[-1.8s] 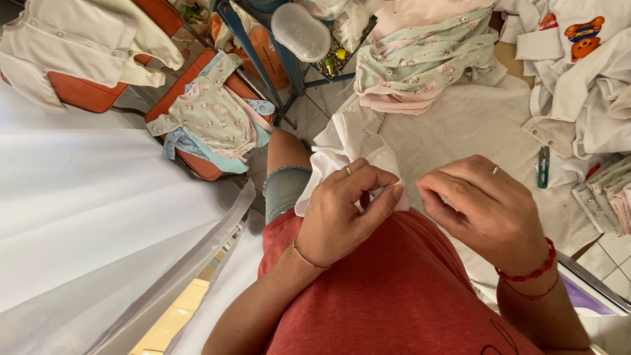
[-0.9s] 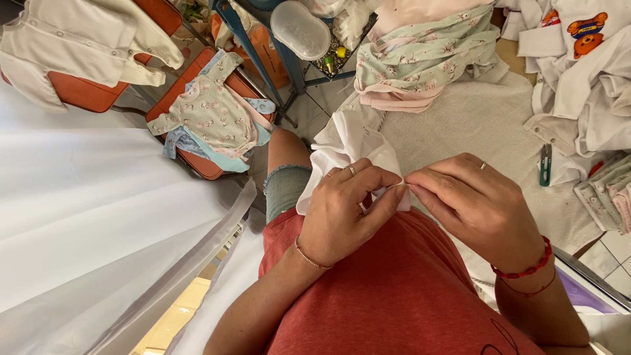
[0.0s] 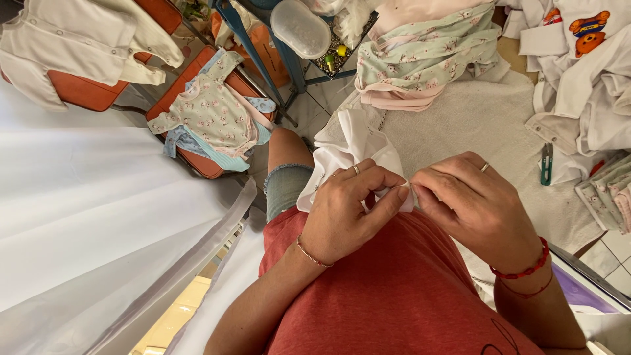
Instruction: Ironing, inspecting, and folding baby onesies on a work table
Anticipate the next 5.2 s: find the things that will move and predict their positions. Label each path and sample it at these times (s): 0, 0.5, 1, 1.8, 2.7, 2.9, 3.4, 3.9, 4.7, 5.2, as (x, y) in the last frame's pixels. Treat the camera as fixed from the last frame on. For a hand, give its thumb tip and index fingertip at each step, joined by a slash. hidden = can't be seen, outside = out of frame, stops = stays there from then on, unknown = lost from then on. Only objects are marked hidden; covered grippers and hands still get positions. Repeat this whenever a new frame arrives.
white baby onesie with teddy bear print: (359, 155) (357, 152) (379, 155) (382, 143) (431, 141) (434, 144) (404, 180) (404, 189) (415, 180) (391, 186)
left hand: (402, 191)/(402, 193) (395, 190)/(399, 187) (373, 176)/(375, 176) (376, 191)/(378, 192) (355, 186)/(367, 158) (351, 182)/(364, 162) (396, 159)/(400, 103) (392, 166)/(387, 156) (406, 198)/(399, 200) (394, 195)/(393, 194)
right hand: (418, 177)/(418, 183) (453, 158)/(456, 154) (451, 141)/(460, 145) (439, 133)/(408, 115) (462, 129)/(457, 116) (466, 142)/(461, 122) (419, 204)/(424, 176) (433, 196)/(433, 170) (459, 138)/(465, 132) (444, 168)/(448, 168)

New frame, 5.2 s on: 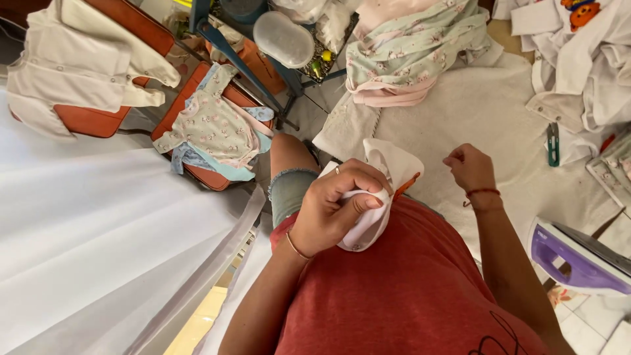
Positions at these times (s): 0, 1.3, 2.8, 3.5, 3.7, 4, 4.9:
left hand: (383, 199)/(382, 197) (383, 191)/(386, 187) (387, 187)/(389, 182) stops
right hand: (446, 160)/(450, 159) (413, 180)/(427, 179) (402, 185)/(401, 176) (397, 184)/(396, 177) (397, 183)/(396, 176) (406, 182)/(403, 176) (408, 173)/(399, 180)

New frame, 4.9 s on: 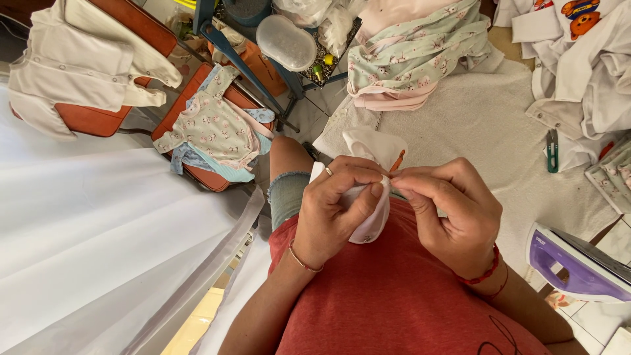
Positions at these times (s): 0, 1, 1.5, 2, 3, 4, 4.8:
left hand: (381, 186)/(384, 183) (387, 187)/(389, 186) (387, 187)/(391, 186) (388, 186)/(391, 186) (386, 191)/(390, 194) stops

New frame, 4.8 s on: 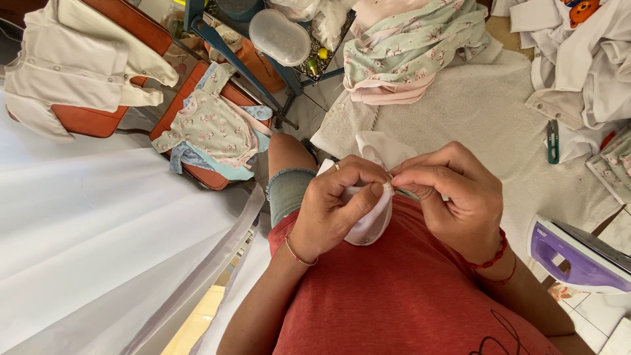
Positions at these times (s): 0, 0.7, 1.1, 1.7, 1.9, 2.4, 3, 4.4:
left hand: (383, 188)/(388, 189) (384, 187)/(386, 190) (384, 187)/(387, 191) (388, 192)/(390, 198) (390, 196)/(394, 198) (395, 205)/(400, 204) (392, 199)/(388, 196) (382, 188)/(386, 191)
right hand: (401, 170)/(397, 179) (407, 171)/(400, 180) (408, 171)/(397, 184) (405, 172)/(395, 188) (416, 168)/(397, 192) (402, 178)/(403, 196) (415, 170)/(409, 167) (404, 188)/(400, 184)

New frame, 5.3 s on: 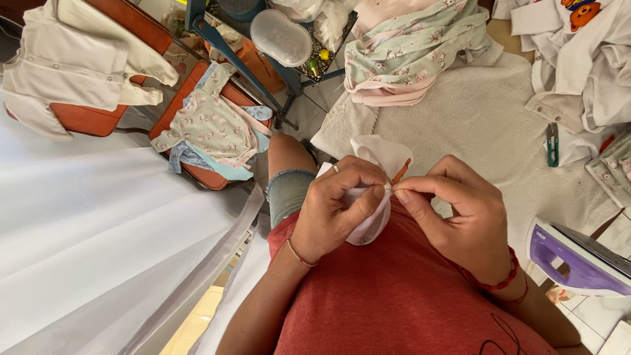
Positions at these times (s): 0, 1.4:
white baby onesie with teddy bear print: (373, 192) (338, 194)
left hand: (381, 188)/(384, 192) (336, 202)/(334, 172)
right hand: (401, 189)/(397, 184) (376, 182)/(376, 188)

